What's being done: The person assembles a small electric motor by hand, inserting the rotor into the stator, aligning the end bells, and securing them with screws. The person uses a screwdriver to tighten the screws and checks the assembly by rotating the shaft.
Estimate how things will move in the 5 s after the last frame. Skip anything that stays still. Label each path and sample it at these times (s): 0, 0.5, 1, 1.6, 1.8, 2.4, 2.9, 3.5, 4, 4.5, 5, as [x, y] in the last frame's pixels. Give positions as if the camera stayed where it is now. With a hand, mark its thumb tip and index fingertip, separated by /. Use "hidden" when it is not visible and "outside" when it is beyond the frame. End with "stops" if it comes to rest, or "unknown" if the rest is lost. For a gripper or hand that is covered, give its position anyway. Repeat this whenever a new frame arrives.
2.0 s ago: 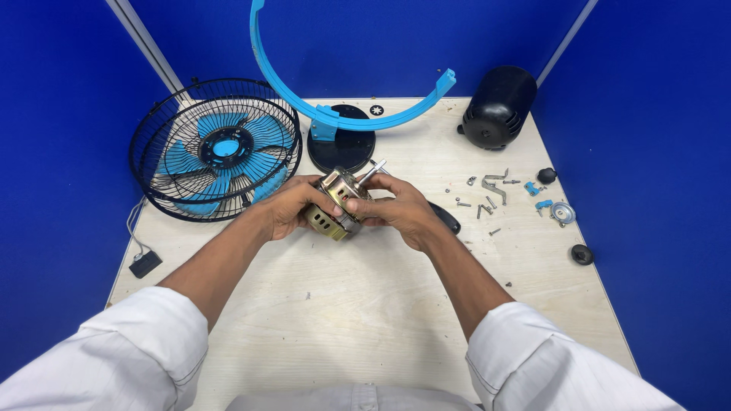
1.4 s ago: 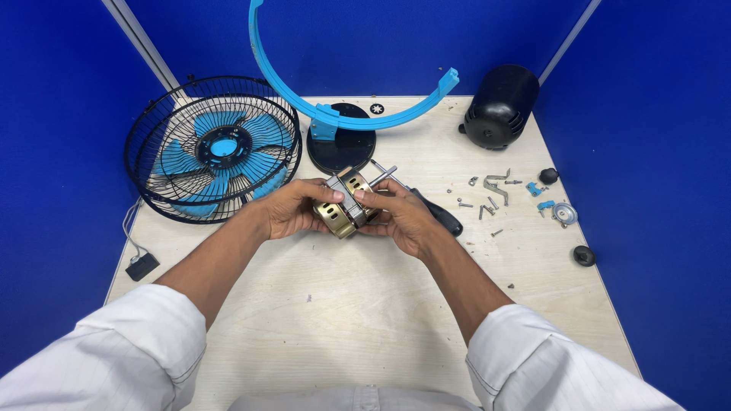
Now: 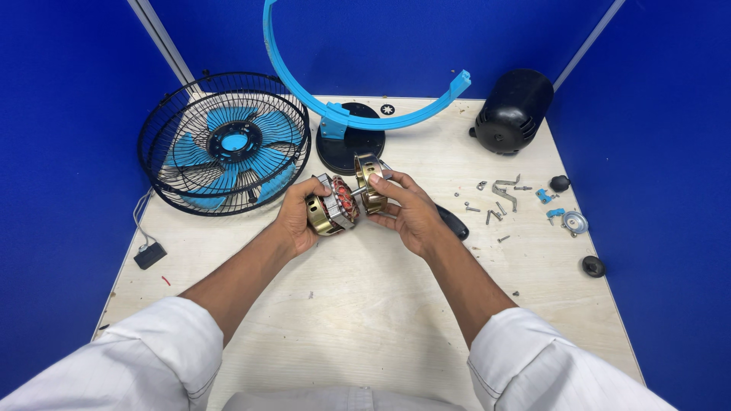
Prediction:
brass front end bell: [370, 183] [382, 194] [379, 195] [370, 187] [389, 176] [398, 167] stops
brass rear end bell: [319, 215] [306, 212] [312, 216] [313, 216] [313, 216] [329, 216] [330, 211] [319, 203] [322, 213] [335, 211] [327, 238]
stator with red windings: [338, 202] [323, 198] [329, 202] [331, 202] [331, 202] [348, 201] [363, 195] [373, 196] stops
rotor with steel shaft: [354, 193] [345, 183] [349, 188] [353, 186] [354, 186] [370, 193] [376, 193] stops
left hand: [326, 190]/[344, 189] [309, 186]/[326, 183] [313, 189]/[332, 185] [315, 189]/[333, 186] [316, 189]/[332, 187] [337, 189]/[350, 189] [332, 182]/[352, 188] [310, 190]/[318, 188] [313, 203]/[306, 189] [335, 213]/[330, 179] [354, 209]/[351, 198]
right hand: [373, 178]/[375, 175] [404, 175]/[387, 182] [395, 189]/[392, 200] [370, 215]/[395, 199] [382, 201]/[403, 195] [349, 200]/[360, 195] [365, 201]/[392, 192] [372, 199]/[413, 200] [363, 202]/[389, 199] [366, 202]/[402, 204] [415, 194]/[413, 193]

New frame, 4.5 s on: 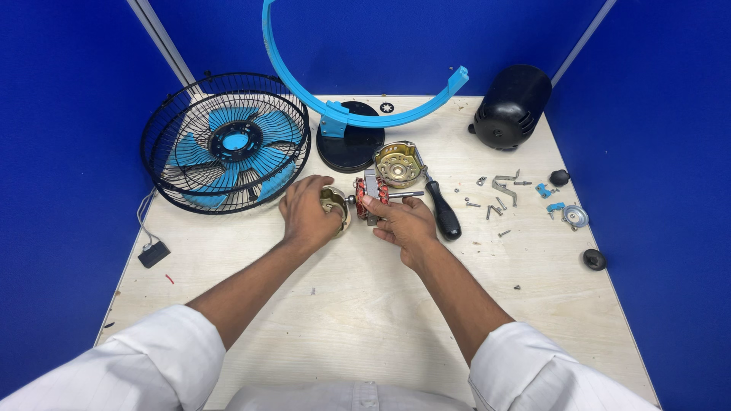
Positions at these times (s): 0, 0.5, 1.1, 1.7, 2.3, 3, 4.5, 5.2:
brass rear end bell: [335, 210] [327, 238] [327, 238] [327, 238] [323, 233] [312, 230] [310, 249] [310, 249]
left hand: [334, 213]/[329, 179] [354, 208]/[350, 198] [348, 208]/[348, 199] [347, 208]/[348, 195] [309, 226]/[311, 212] [298, 235]/[292, 200] [337, 207]/[335, 188] [337, 205]/[337, 201]
right hand: [365, 201]/[402, 202] [414, 192]/[412, 191] [413, 200]/[411, 196] [411, 199]/[409, 194] [411, 202]/[420, 192] [390, 195]/[390, 189] [391, 211]/[390, 195] [394, 206]/[386, 194]

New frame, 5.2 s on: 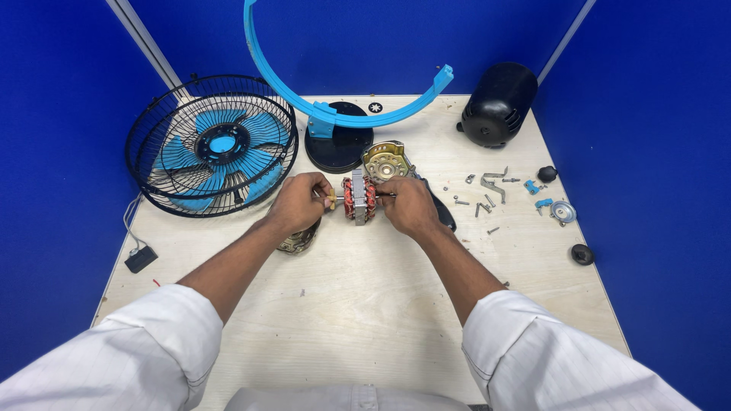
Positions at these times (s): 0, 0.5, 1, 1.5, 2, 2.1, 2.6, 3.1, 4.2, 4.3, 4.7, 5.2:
rotor with steel shaft: [359, 199] [353, 197] [353, 198] [358, 196] [357, 196] [358, 197] [357, 198] [358, 199] [356, 198] [348, 198] [338, 200] [322, 185]
small tan star-shaped spacer: [331, 201] [316, 198] hidden hidden hidden hidden hidden hidden hidden hidden hidden hidden
small tan star-shaped spacer: hidden hidden hidden hidden hidden hidden hidden hidden [408, 199] [411, 201] [391, 208] hidden
left hand: [328, 202]/[327, 199] [305, 205]/[316, 190] [283, 229]/[292, 216] [326, 207]/[327, 191] [343, 207]/[345, 191] [342, 207]/[344, 194] [341, 202]/[348, 196] [341, 202]/[345, 195] [332, 202]/[339, 196] [329, 200]/[336, 195] [323, 202]/[328, 196] [300, 180]/[309, 173]
right hand: [385, 202]/[377, 190] [383, 200]/[376, 190] [386, 201]/[376, 190] [385, 203]/[378, 187] [387, 204]/[376, 187] [378, 210]/[376, 185] [372, 203]/[371, 190] [379, 207]/[375, 199] [413, 201]/[409, 196] [417, 204]/[412, 197] [396, 212]/[394, 194] [379, 214]/[372, 204]

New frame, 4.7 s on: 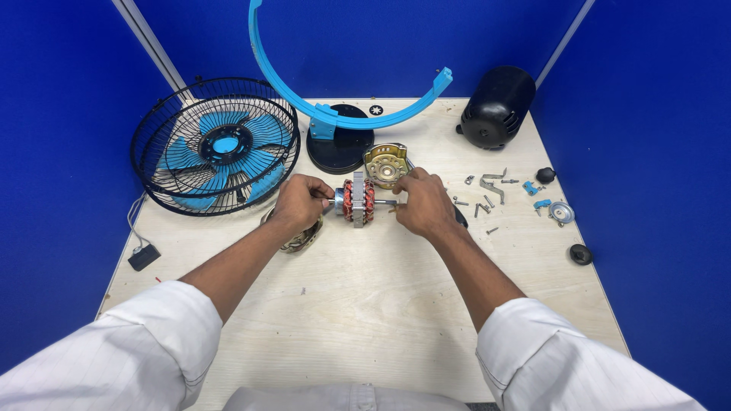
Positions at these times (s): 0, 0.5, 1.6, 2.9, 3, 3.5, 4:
rotor with steel shaft: [342, 201] [325, 186] [333, 160] [358, 188] [357, 187] [358, 183] [360, 180]
left hand: [327, 204]/[331, 198] [305, 181]/[313, 174] [315, 152]/[318, 143] [336, 185]/[339, 181] [336, 185]/[337, 178] [334, 181]/[336, 174] [369, 201]/[366, 163]
right hand: [399, 213]/[397, 195] [382, 215]/[375, 205] [371, 176]/[367, 168] [397, 186]/[399, 176] [397, 187]/[398, 174] [399, 176]/[397, 191] [401, 177]/[396, 182]

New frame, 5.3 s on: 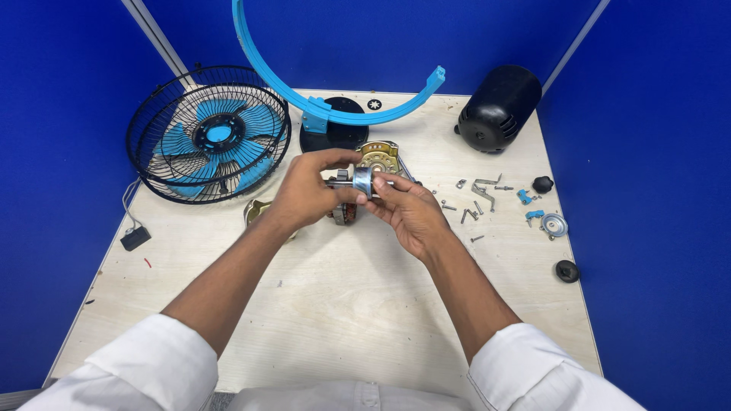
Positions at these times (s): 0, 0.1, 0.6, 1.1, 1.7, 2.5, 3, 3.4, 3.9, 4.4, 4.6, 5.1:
stator with red windings: [344, 211] [344, 211] [344, 211] [344, 211] [334, 194] [316, 190] [320, 193] [322, 193] [320, 193] [330, 187] stops
rotor with steel shaft: [362, 183] [357, 184] [359, 186] [344, 152] [374, 182] [348, 205] [356, 192] [355, 192] [355, 194] hidden hidden hidden
left hand: [363, 203]/[358, 159] [359, 191]/[353, 172] [367, 186]/[364, 179] [336, 134]/[344, 150] [346, 212]/[334, 174] [304, 197]/[313, 169] [311, 198]/[317, 176] [314, 197]/[320, 176] [313, 196]/[318, 176] [319, 195]/[322, 161] [326, 205]/[325, 164] [327, 197]/[324, 162]
right hand: [376, 181]/[368, 180] [374, 187]/[367, 185] [377, 177]/[367, 183] [336, 184]/[339, 162] [398, 196]/[391, 192] [369, 214]/[369, 204] [374, 214]/[379, 201] [378, 219]/[382, 202] [376, 219]/[380, 204] [355, 184]/[360, 174] [347, 193]/[342, 178] [359, 175]/[349, 171]

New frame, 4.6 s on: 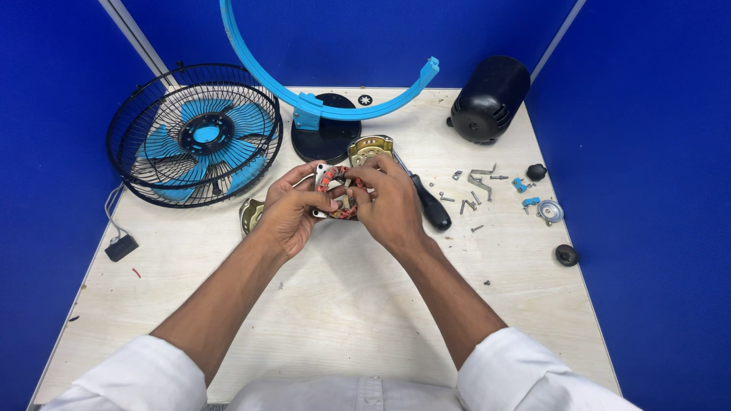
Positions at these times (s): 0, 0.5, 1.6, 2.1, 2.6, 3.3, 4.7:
stator with red windings: [338, 192] [338, 189] [321, 175] [318, 175] [315, 179] [341, 213] [341, 183]
rotor with steel shaft: hidden hidden hidden hidden [353, 195] [336, 169] hidden
left hand: [331, 204]/[327, 163] [332, 197]/[325, 160] [312, 194]/[301, 146] [310, 192]/[296, 144] [311, 190]/[295, 147] [322, 240]/[337, 181] [332, 170]/[334, 158]
right hand: [352, 191]/[346, 176] [363, 173]/[353, 169] [333, 191]/[330, 182] [343, 193]/[338, 185] [365, 222]/[369, 211] [351, 181]/[343, 181] [380, 161]/[341, 182]

